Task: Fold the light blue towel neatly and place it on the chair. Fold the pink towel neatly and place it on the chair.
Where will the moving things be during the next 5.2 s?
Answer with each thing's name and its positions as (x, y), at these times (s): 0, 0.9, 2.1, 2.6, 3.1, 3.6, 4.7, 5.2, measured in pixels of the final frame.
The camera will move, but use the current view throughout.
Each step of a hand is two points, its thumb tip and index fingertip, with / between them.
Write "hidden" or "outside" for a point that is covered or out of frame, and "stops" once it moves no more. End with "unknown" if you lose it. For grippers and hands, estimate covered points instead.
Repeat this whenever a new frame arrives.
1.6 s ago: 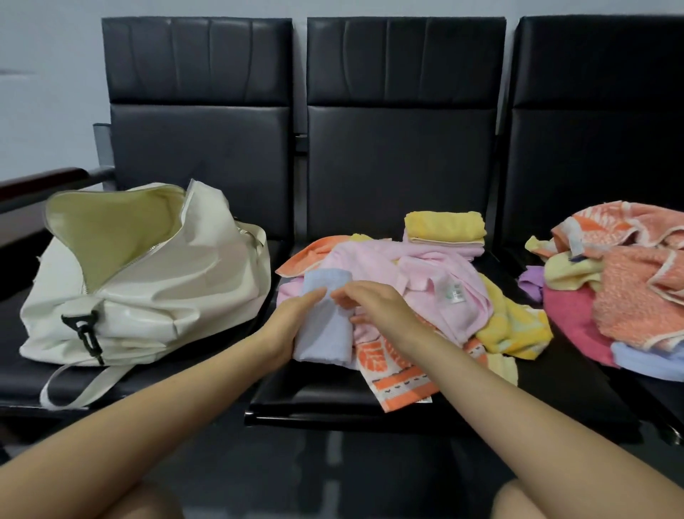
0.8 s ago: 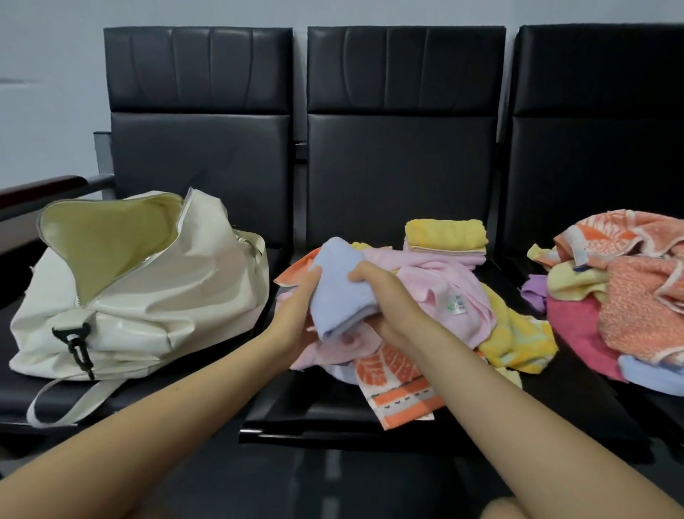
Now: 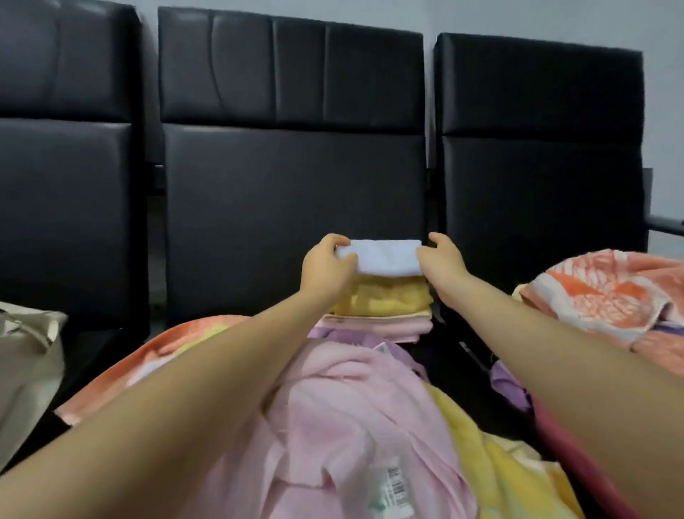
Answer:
light blue towel: (382, 258) (374, 274) stops
pink towel: (347, 433) (238, 438) outside outside outside outside outside outside
left hand: (348, 257)/(348, 239) (96, 449)/(110, 412) outside outside outside outside (32, 411)/(134, 432) outside/(65, 445)
right hand: (421, 253)/(430, 234) (226, 466)/(242, 468) (228, 490)/(273, 423) (331, 352)/(314, 336) outside (342, 418)/(341, 436) (334, 374)/(322, 378) (405, 418)/(408, 473)

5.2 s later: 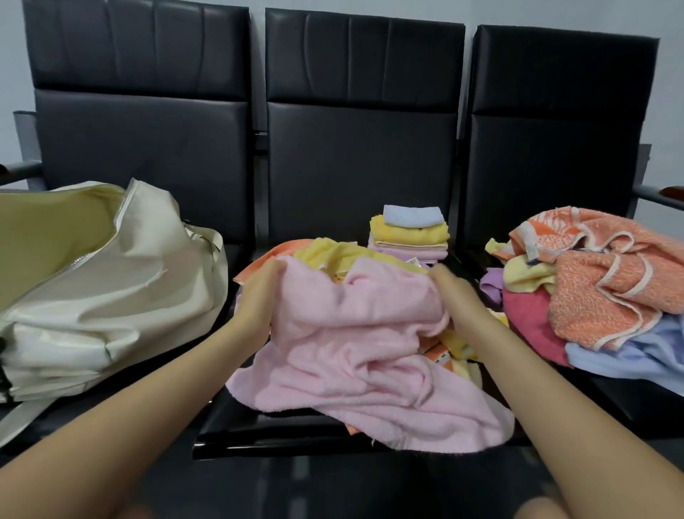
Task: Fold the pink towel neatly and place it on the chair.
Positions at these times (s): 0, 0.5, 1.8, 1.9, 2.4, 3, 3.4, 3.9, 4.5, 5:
pink towel: (361, 351) (366, 366) (362, 342) (361, 340) (357, 343) (368, 343) (352, 329) (352, 326) (356, 329) (359, 322)
left hand: (286, 256)/(295, 267) (345, 298)/(322, 312) (284, 261)/(282, 268) (280, 248)/(278, 252) (278, 244)/(273, 227) (335, 299)/(331, 301) (315, 404)/(316, 372) (303, 315)/(282, 339) (297, 323)/(287, 321) (340, 323)/(327, 331)
right hand: (429, 271)/(429, 286) (355, 288)/(369, 277) (443, 241)/(438, 245) (447, 231)/(438, 238) (437, 261)/(432, 256) (424, 275)/(422, 284) (383, 442)/(371, 393) (369, 358)/(370, 368) (325, 400)/(347, 410) (338, 319)/(347, 340)

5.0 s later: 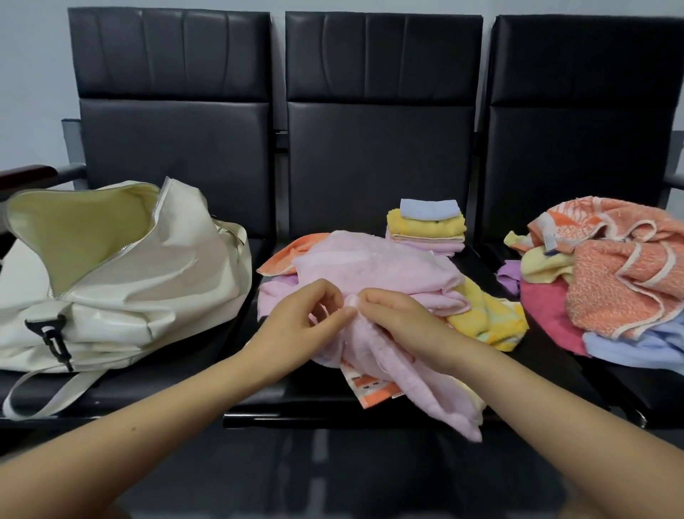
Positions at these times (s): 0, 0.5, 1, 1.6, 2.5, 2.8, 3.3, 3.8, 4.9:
pink towel: (374, 305) (366, 316) (360, 308) (362, 304) (374, 343) (368, 332) (362, 335) (363, 336) (387, 144)
left hand: (356, 305)/(344, 313) (320, 278)/(330, 299) (286, 291)/(281, 305) (312, 274)/(319, 287) (313, 321)/(298, 344) (280, 267)/(279, 288) (311, 278)/(293, 296) (299, 287)/(278, 303) outside
right hand: (354, 302)/(363, 321) (347, 314)/(375, 324) (426, 295)/(427, 300) (431, 263)/(426, 278) (456, 341)/(465, 352) (473, 286)/(473, 296) (443, 250)/(438, 258) (435, 257)/(437, 263) outside

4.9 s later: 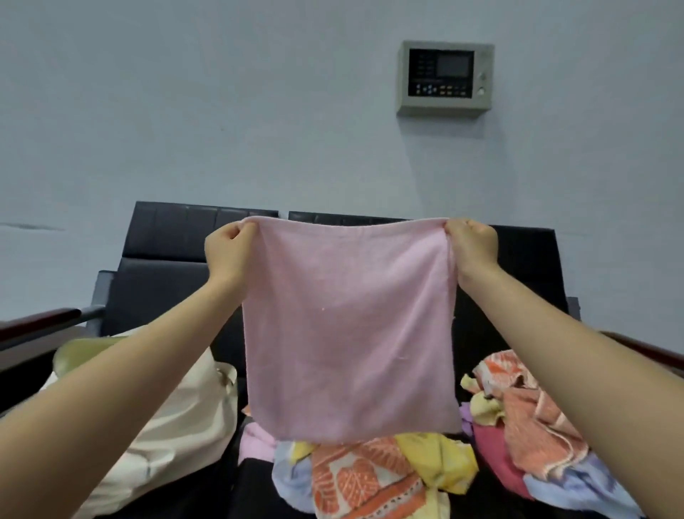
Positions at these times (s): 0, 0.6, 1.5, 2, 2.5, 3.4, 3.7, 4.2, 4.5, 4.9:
pink towel: (351, 330) (344, 448) (344, 494) (342, 484) (342, 486) (337, 491) (345, 476) (341, 458) (343, 456) (346, 447)
left hand: (251, 233)/(256, 237) (272, 330)/(280, 324) (273, 430)/(279, 425) (247, 492)/(242, 495) (259, 465)/(249, 491) outside/(258, 506) outside outside outside (300, 461)/(280, 464)
right hand: (449, 231)/(458, 235) (428, 333)/(430, 336) (422, 423)/(417, 420) (426, 486)/(428, 482) outside outside outside (352, 497)/(353, 517) (346, 509)/(350, 512) (407, 452)/(406, 454)

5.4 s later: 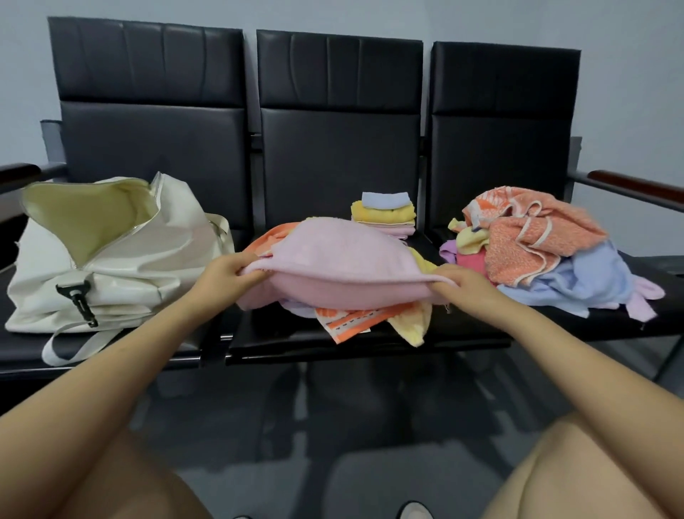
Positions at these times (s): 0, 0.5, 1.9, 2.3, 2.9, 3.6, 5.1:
pink towel: (342, 270) (348, 317) (347, 285) (351, 274) (324, 281) (283, 279) (352, 197)
left hand: (271, 267)/(266, 280) (291, 330)/(264, 345) (290, 241)/(293, 238) (338, 270)/(342, 264) (319, 274)/(309, 278) (278, 252)/(286, 263) (343, 177)/(345, 173)
right hand: (431, 280)/(428, 293) (432, 328)/(425, 336) (403, 250)/(416, 263) (398, 232)/(396, 232) (355, 253)/(367, 248) (295, 244)/(287, 249) (369, 211)/(359, 217)

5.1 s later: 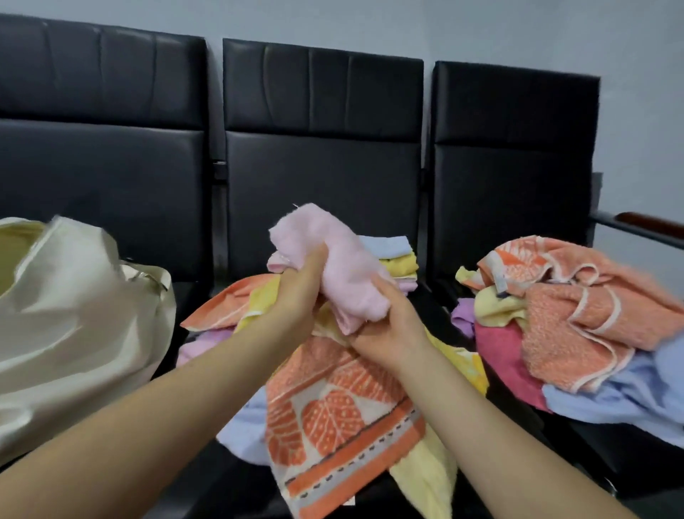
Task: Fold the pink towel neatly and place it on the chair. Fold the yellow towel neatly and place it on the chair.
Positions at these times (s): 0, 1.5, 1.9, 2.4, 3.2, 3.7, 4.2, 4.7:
pink towel: (331, 265) (378, 248) stops
yellow patterned towel: (454, 358) (356, 329) (336, 353) (333, 322) (349, 353) (319, 398) (320, 403) (339, 449)
left hand: (320, 232)/(323, 225) (324, 321)/(330, 343) (279, 275)/(294, 286) (184, 278)/(174, 260) (272, 369)/(287, 360) (278, 362)/(271, 361) (177, 295)/(201, 298) (193, 374)/(206, 367)
right hand: (359, 281)/(343, 287) (368, 279)/(363, 286) (315, 335)/(322, 335) (415, 209)/(408, 219) (430, 292)/(421, 297) (387, 329)/(385, 322) (433, 315)/(425, 306) (435, 377)/(442, 374)

